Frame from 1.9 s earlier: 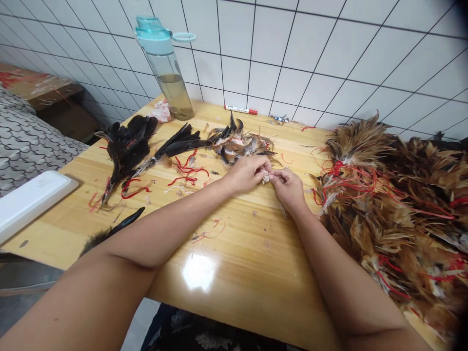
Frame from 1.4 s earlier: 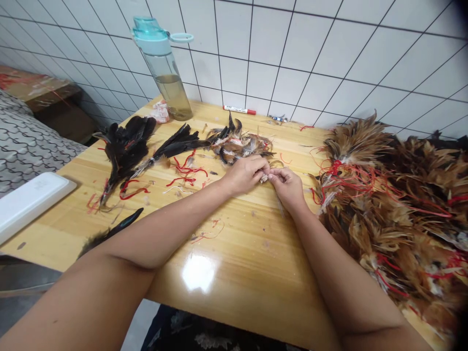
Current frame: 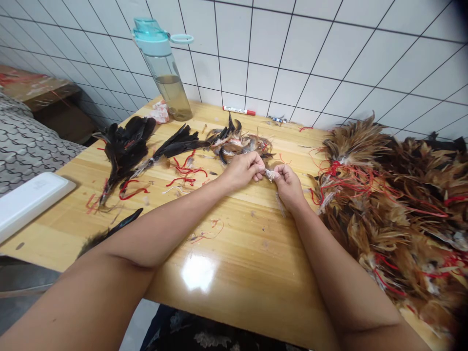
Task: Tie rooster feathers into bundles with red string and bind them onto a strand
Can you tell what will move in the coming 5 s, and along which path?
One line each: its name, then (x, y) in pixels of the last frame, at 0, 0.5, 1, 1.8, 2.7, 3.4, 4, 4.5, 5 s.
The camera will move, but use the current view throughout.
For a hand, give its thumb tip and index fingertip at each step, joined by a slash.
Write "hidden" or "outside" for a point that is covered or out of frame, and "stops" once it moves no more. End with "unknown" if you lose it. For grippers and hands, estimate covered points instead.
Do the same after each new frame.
small brown feather bunch: (270, 174) (276, 166) (263, 169) (269, 174) (274, 167) (266, 159) stops
left hand: (262, 168)/(262, 170) (256, 170)/(257, 172) (260, 163)/(257, 164) (268, 171)/(265, 172) (271, 173)/(268, 177) (273, 169)/(266, 172) (275, 174)/(267, 175) (271, 176)/(267, 172) (273, 177)/(266, 177)
right hand: (271, 172)/(273, 174) (277, 169)/(281, 173) (268, 175)/(267, 175) (272, 183)/(261, 183) (273, 178)/(274, 180) (270, 177)/(271, 169) (268, 179)/(264, 181) (268, 176)/(264, 177) (272, 178)/(267, 179)

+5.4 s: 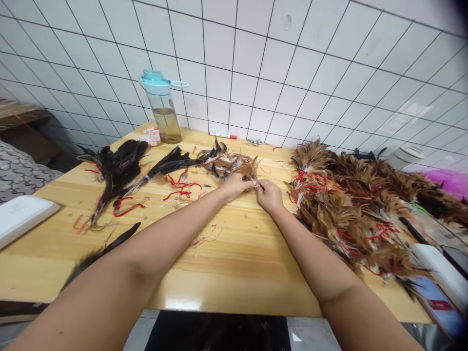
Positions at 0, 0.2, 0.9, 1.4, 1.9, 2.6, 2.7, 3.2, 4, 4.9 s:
small brown feather bunch: (250, 172) (252, 171) (355, 193) hidden hidden hidden hidden hidden hidden hidden
left hand: (259, 185)/(253, 183) (259, 184)/(254, 176) (258, 187)/(256, 180) (256, 186)/(254, 180) (224, 157)/(228, 152) (238, 171)/(238, 173) (238, 169)/(238, 171) (242, 169)/(240, 171) (242, 170)/(243, 173) (259, 176)/(255, 178)
right hand: (257, 186)/(253, 187) (258, 183)/(255, 186) (352, 216)/(356, 225) (334, 235)/(338, 241) (262, 188)/(263, 189) (266, 185)/(264, 185) (265, 185)/(264, 183) (261, 188)/(260, 189) (263, 187)/(262, 185) (261, 182)/(260, 188)

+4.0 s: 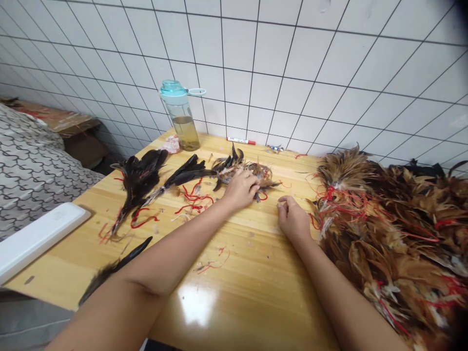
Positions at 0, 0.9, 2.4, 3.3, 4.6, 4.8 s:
brown and dark feather bunch: hidden (279, 192) (271, 202) (274, 196) (292, 189) (284, 191)
left hand: (257, 185)/(258, 188) (275, 197)/(270, 198) (273, 201)/(269, 202) (274, 196)/(265, 197) (267, 206)/(274, 204) (272, 214)/(278, 218)
right hand: (281, 205)/(279, 202) (278, 204)/(276, 208) (273, 207)/(270, 211) (276, 205)/(271, 207) (286, 199)/(283, 203) (282, 200)/(279, 205)

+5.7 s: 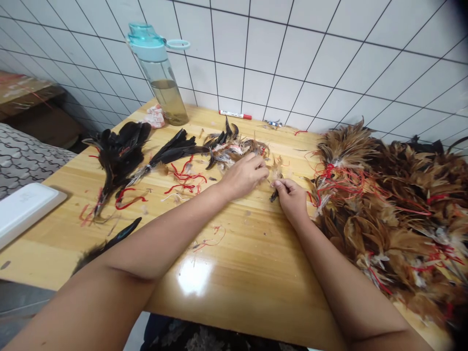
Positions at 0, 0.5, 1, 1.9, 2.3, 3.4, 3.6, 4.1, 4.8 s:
brown and dark feather bunch: (276, 171) (275, 174) (287, 168) (279, 170) (276, 172) (277, 169) (274, 171) (276, 177) (276, 174)
left hand: (265, 175)/(264, 178) (270, 176)/(266, 178) (254, 166)/(256, 169) (267, 168)/(263, 166) (269, 170)/(266, 168) (246, 178)/(248, 182) (257, 176)/(257, 179) (266, 182)/(264, 182) (269, 183)/(268, 184)
right hand: (276, 182)/(271, 185) (271, 185)/(269, 188) (281, 177)/(278, 182) (275, 181)/(271, 184) (271, 182)/(270, 188) (273, 182)/(270, 188) (271, 183)/(269, 189) (266, 187)/(266, 192) (271, 186)/(270, 193)

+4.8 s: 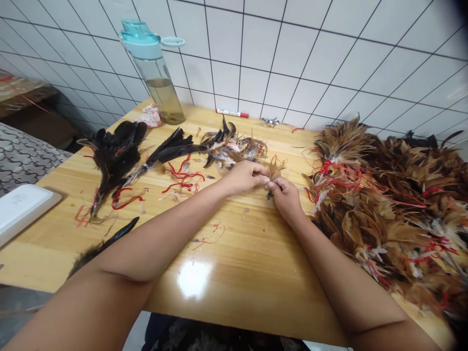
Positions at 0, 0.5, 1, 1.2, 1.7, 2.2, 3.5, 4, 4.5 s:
brown and dark feather bunch: (274, 171) (272, 171) (277, 168) (277, 168) (277, 167) (277, 167) (276, 168) (274, 173) (286, 163)
left hand: (267, 179)/(266, 181) (270, 180)/(263, 180) (246, 167)/(249, 167) (248, 171)/(254, 171) (251, 165)/(255, 169) (252, 170)/(253, 172) (258, 171)/(259, 169) (261, 180)/(269, 178) (247, 158)/(250, 158)
right hand: (269, 183)/(269, 190) (265, 184)/(265, 191) (271, 181)/(269, 187) (271, 180)/(269, 187) (271, 180)/(269, 187) (272, 180)/(269, 187) (271, 180)/(269, 187) (264, 184)/(266, 191) (280, 170)/(275, 179)

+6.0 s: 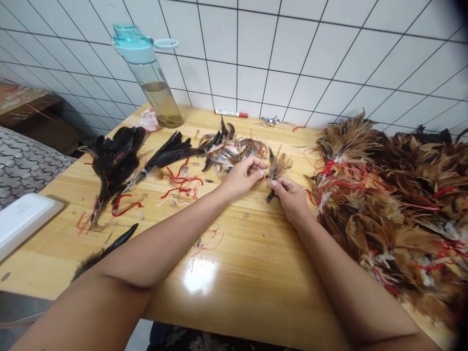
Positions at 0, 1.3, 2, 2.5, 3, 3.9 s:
brown and dark feather bunch: (277, 167) (272, 171) (276, 169) (273, 172) (261, 166) (263, 167)
left hand: (266, 173)/(265, 169) (262, 181)/(261, 184) (264, 176)/(265, 180) (270, 182)/(262, 187) (269, 177)/(259, 180) (273, 179)/(262, 179)
right hand: (269, 180)/(274, 190) (268, 185)/(271, 193) (271, 183)/(274, 191) (268, 187)/(266, 194) (267, 183)/(264, 184) (264, 185)/(264, 189)

